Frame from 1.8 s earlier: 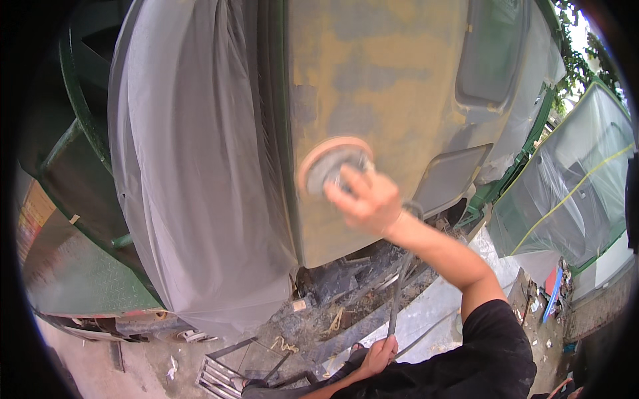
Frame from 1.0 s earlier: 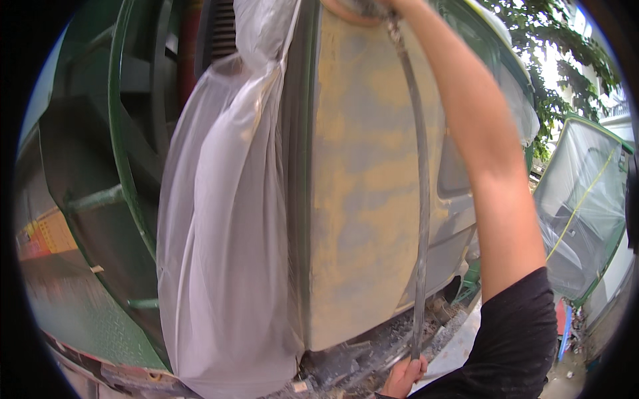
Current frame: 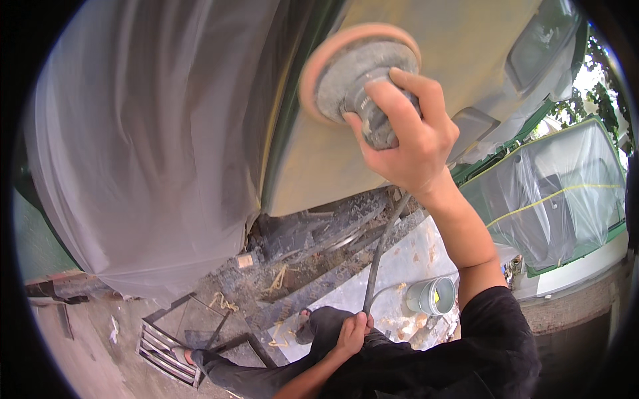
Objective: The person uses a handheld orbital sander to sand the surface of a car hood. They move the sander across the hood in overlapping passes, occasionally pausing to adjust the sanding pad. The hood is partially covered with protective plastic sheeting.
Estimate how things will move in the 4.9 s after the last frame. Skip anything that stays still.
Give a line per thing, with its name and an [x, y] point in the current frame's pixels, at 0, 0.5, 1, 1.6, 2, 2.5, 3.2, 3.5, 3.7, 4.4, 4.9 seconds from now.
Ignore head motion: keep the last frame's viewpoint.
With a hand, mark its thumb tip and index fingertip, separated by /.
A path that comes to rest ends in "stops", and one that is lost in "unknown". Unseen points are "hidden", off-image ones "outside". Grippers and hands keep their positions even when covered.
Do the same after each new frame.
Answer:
orbital sander with orange pad: [367, 88] [314, 201] [347, 159] [300, 221] [285, 222] [284, 211] [289, 194] [294, 171] [301, 142] [305, 141] [319, 111]
gray air hose: [378, 254] [323, 283] [322, 268] [350, 286] [345, 297] [349, 297] [362, 292] [374, 288] [387, 274] [393, 286] [417, 285]
left hand: [361, 312]/[369, 329] [320, 326]/[338, 338] [314, 333]/[334, 340] [282, 263]/[281, 249] [276, 243]/[280, 232] [280, 237]/[279, 227] [282, 224]/[284, 216] [281, 206]/[286, 201] [288, 187]/[291, 185] [288, 181]/[292, 183] [296, 156]/[299, 167]
right hand: [363, 113]/[367, 93] [309, 212]/[309, 212] [332, 171]/[353, 163] [288, 233]/[301, 229] [272, 236]/[284, 229] [271, 228]/[286, 220] [275, 213]/[291, 204] [276, 195]/[294, 182] [282, 171]/[304, 157] [287, 168]/[306, 156] [303, 145]/[322, 124]

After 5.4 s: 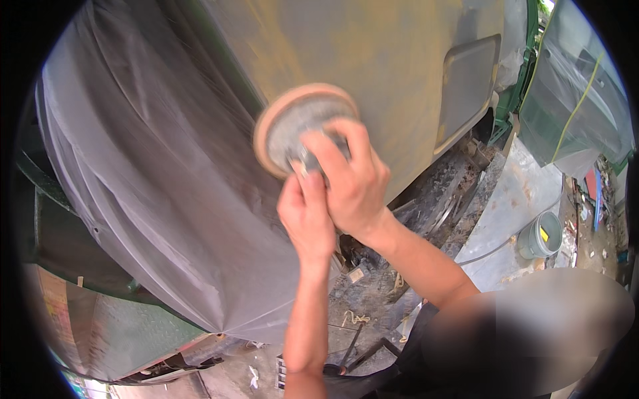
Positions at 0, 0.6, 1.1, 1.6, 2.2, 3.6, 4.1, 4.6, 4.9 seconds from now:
orbital sander with orange pad: [309, 135] [294, 104] [296, 112] [314, 137] [327, 186] [316, 150] [327, 140] [323, 128] [277, 53]
gray air hose: [477, 257] [495, 252] [492, 248] [485, 246] [474, 248] [421, 173] [467, 216] [465, 207] [439, 183]
left hand: [308, 174]/[324, 181] [302, 154]/[319, 172] [307, 166]/[322, 164] [320, 187]/[330, 184] [330, 211]/[337, 202] [322, 192]/[343, 177] [356, 185]/[341, 162] [359, 174]/[354, 149] [326, 119]/[324, 88]
right hand: [307, 164]/[304, 139] [301, 145]/[297, 117] [307, 155]/[300, 131] [315, 179]/[311, 153] [328, 208]/[319, 188] [329, 184]/[302, 172] [341, 175]/[316, 173] [346, 158]/[320, 160] [316, 98]/[278, 96]

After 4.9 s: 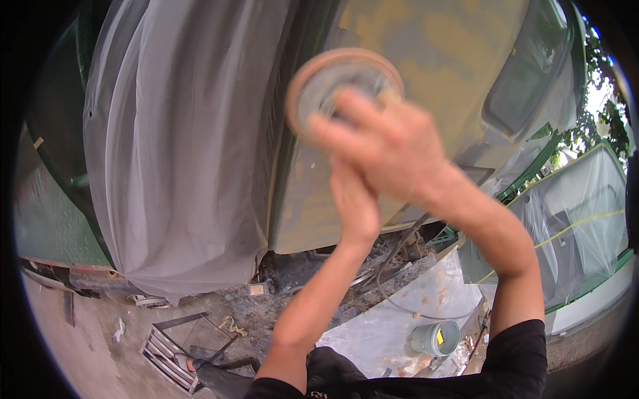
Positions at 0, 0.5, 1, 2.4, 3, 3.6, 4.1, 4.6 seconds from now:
orbital sander with orange pad: [344, 98] [322, 170] [338, 78] outside outside outside outside outside
gray air hose: [389, 257] [379, 267] [453, 258] [456, 189] [470, 210] [458, 213] [463, 226] [491, 220]
left hand: [339, 168]/[350, 142] [328, 216]/[335, 193] [342, 144]/[355, 115] [403, 296]/[405, 302] [409, 330]/[406, 341] [404, 335]/[401, 348] [401, 337]/[398, 351] [405, 342]/[401, 356]
right hand: [346, 151]/[326, 133] [323, 206]/[309, 199] [348, 127]/[320, 118] [404, 11]/outside outside outside outside outside

